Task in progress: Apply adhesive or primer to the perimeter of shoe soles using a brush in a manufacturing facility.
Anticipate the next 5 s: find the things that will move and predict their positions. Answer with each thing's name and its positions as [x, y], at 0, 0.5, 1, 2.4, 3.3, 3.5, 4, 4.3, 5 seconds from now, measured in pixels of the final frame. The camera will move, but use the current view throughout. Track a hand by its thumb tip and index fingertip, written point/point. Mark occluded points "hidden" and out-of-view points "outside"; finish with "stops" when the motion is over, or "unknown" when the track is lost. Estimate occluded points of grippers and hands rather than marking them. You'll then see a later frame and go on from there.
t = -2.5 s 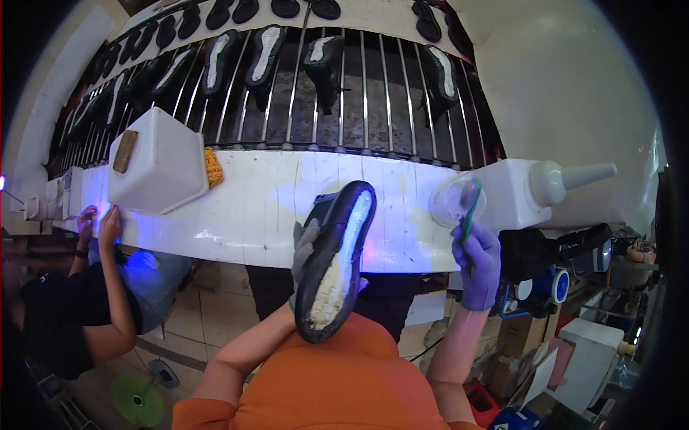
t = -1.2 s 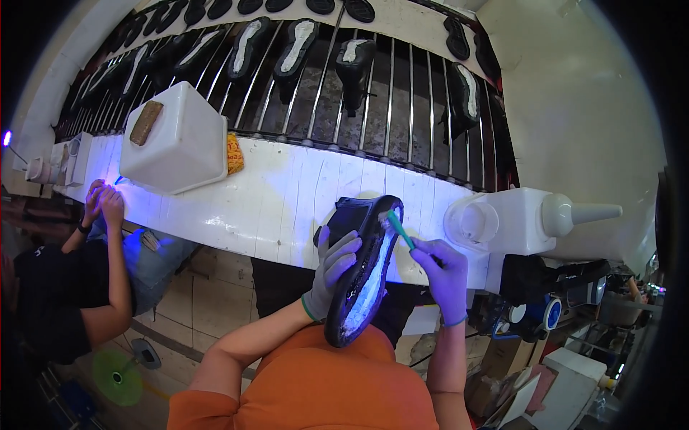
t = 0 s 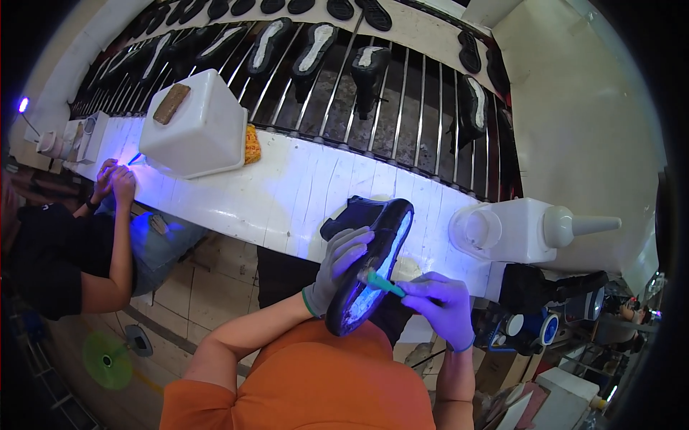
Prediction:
green toothbrush: [388, 285] [389, 273] [386, 291] [432, 238] [478, 245] [474, 245] [486, 214] [429, 263] [437, 242]
black ankle boot: [368, 263] [365, 261] [367, 270] [390, 244] [339, 202] [318, 214] [337, 224] [373, 238] [404, 250]
left hand: [384, 281]/[361, 247] [383, 278]/[365, 235] [384, 291]/[385, 239] [373, 286]/[410, 234] [330, 231]/[335, 204] [285, 190]/[325, 194] [314, 193]/[345, 194] [353, 207]/[371, 210] [402, 246]/[403, 212]
right hand: [404, 303]/[401, 285] [408, 290]/[409, 271] [406, 304]/[407, 285] [453, 262]/[453, 242] [481, 264]/[484, 260] [478, 262]/[480, 254] [487, 231]/[480, 216] [452, 276]/[451, 257] [451, 262]/[455, 242]

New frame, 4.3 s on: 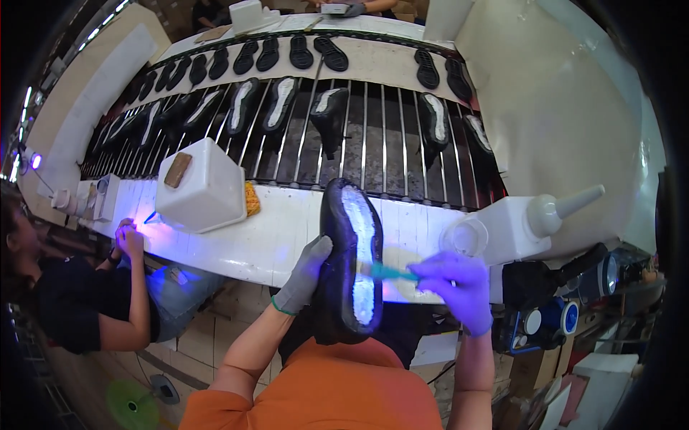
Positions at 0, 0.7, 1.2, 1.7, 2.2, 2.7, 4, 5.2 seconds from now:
green toothbrush: [396, 274] [402, 254] [405, 210] [408, 224] [408, 280] [409, 261] [400, 313] [483, 195]
black ankle boot: [351, 261] [370, 266] [375, 266] [377, 272] [372, 273] [372, 267] [368, 325] [381, 274]
left hand: [325, 237]/[348, 238] [361, 261]/[369, 234] [379, 286]/[360, 224] [373, 278]/[374, 235] [363, 258]/[371, 248] [363, 245]/[372, 236] [395, 281]/[414, 292] [372, 234]/[391, 235]
right hand: [421, 282]/[416, 265] [420, 270]/[419, 251] [417, 231]/[418, 213] [432, 238]/[426, 219] [432, 282]/[424, 267] [432, 272]/[427, 257] [422, 308]/[410, 294] [484, 203]/[470, 211]

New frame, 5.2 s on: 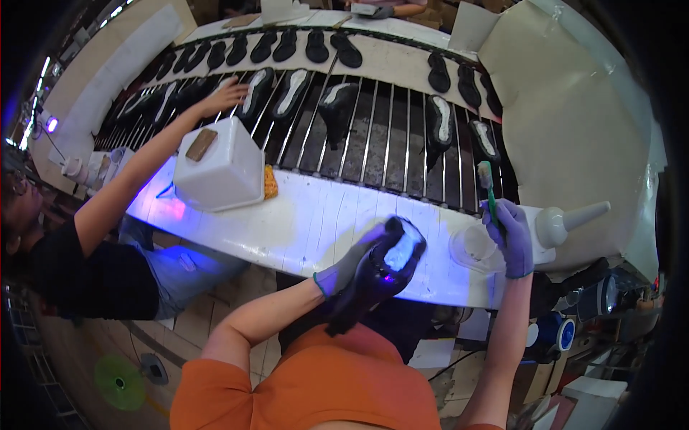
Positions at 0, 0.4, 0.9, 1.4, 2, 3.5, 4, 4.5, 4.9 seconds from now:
green toothbrush: [491, 199] [468, 209] [429, 229] [417, 247] [427, 252] [438, 248] [470, 159] [434, 129] [475, 137]
black ankle boot: [385, 267] [358, 222] [362, 239] [366, 257] [368, 261] [372, 120] stops
black ankle boot: [439, 127] [439, 127] [439, 127] [439, 127] [439, 127] [439, 127] [439, 127] [431, 118] [440, 142]
left hand: [381, 227]/[399, 229] [325, 184]/[366, 195] [350, 201]/[370, 213] [386, 239]/[393, 235] [381, 237]/[394, 231] [380, 151]/[355, 124] [373, 215]/[350, 183] [372, 209]/[362, 189] [377, 211]/[372, 193]
right hand: [491, 207]/[477, 213] [476, 220]/[463, 220] [447, 241]/[440, 227] [440, 255]/[431, 235] [452, 255]/[443, 237] [437, 265]/[436, 257] [447, 163]/[454, 162] [418, 137]/[439, 143] [450, 149]/[457, 160]

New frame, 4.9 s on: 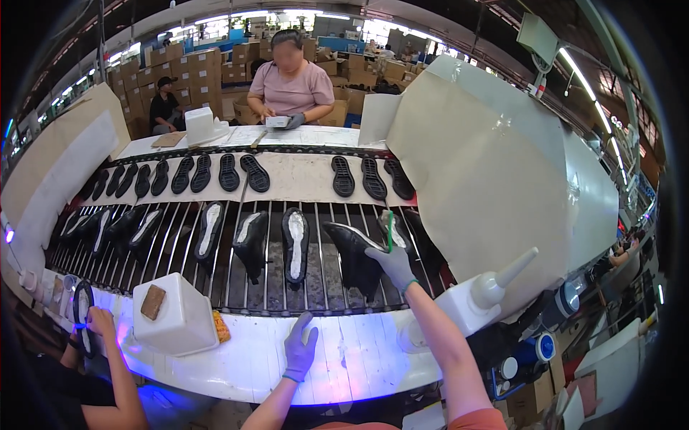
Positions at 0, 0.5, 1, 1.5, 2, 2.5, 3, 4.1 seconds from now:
green toothbrush: [390, 233] [432, 323] [424, 338] [431, 333] [351, 398] [362, 355] [361, 375] [371, 376]
black ankle boot: [355, 256] [308, 365] [316, 382] [327, 392] [330, 386] [329, 389] [328, 391] [339, 392]
left hand: [316, 331]/[307, 315] [328, 379]/[314, 360] [334, 391]/[323, 366] [343, 387]/[312, 359] [345, 390]/[323, 372] [354, 395]/[319, 383] [349, 390]/[326, 380] [352, 404]/[348, 360]
right hand: [369, 254]/[378, 259] [437, 338]/[433, 334] [432, 348]/[436, 345] [434, 339]/[425, 336] [368, 408]/[362, 393] [374, 367]/[372, 356] [376, 388]/[373, 376] [387, 388]/[385, 373]

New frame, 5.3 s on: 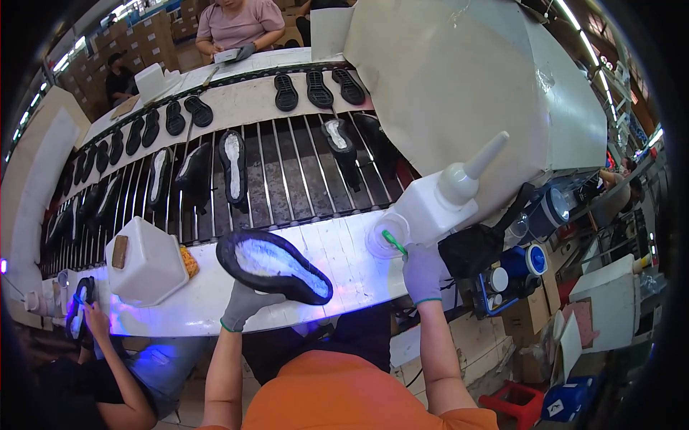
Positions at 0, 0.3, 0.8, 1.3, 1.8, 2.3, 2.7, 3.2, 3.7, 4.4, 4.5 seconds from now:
green toothbrush: [396, 244] [395, 249] [344, 280] [328, 271] [312, 218] [323, 225] [339, 283] [339, 291] [353, 312] [351, 282] [355, 234]
black ankle boot: [273, 267] [264, 278] [291, 280] [299, 282] [312, 284] [314, 290] [301, 287] [304, 287] [326, 312] [317, 324] [311, 298]
left hand: [282, 300]/[272, 268] [241, 274]/[261, 266] [266, 267]/[280, 257] [284, 278]/[290, 257] [316, 300]/[291, 257] [317, 295]/[301, 260] [290, 271]/[295, 268] [287, 269]/[295, 266] [315, 275]/[333, 280] [339, 312]/[358, 313] [301, 269]/[316, 261]
right hand: [406, 258]/[409, 254] [403, 260]/[400, 255] [372, 285]/[361, 273] [356, 283]/[348, 269] [337, 232]/[332, 219] [347, 236]/[340, 226] [362, 282]/[353, 274] [361, 288]/[353, 280] [374, 303]/[361, 294] [374, 273]/[363, 267] [372, 243]/[369, 236]

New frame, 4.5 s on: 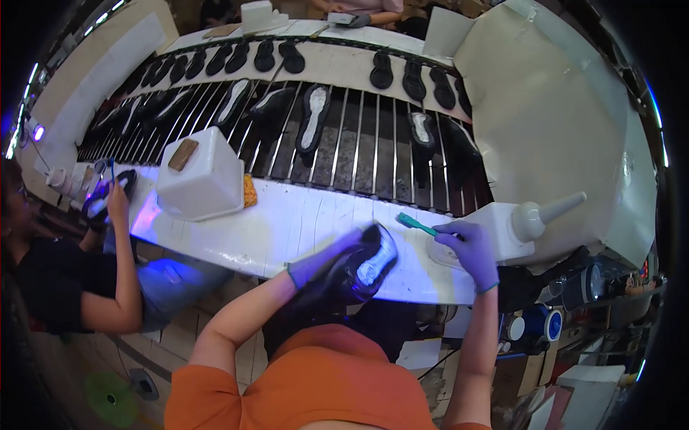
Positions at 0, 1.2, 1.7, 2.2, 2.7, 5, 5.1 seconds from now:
green toothbrush: [422, 227] [421, 257] [424, 233] [478, 159] [464, 128] [462, 294] [462, 293]
black ankle boot: [355, 271] [350, 139] [370, 128] stops
black ankle boot: [461, 150] [461, 150] [461, 150] [461, 150] [456, 141] [360, 259] [360, 259]
left hand: [362, 239]/[375, 238] [357, 159]/[351, 140] [358, 216]/[327, 173] [362, 216]/[333, 176] [365, 214]/[336, 177] [235, 106]/[242, 102] [244, 106]/[250, 104]
right hand: [435, 242]/[434, 234] [422, 269]/[411, 261] [420, 249]/[409, 240] [459, 163]/[488, 161] [455, 144]/[470, 131] [449, 288]/[439, 283] [449, 287]/[439, 282]

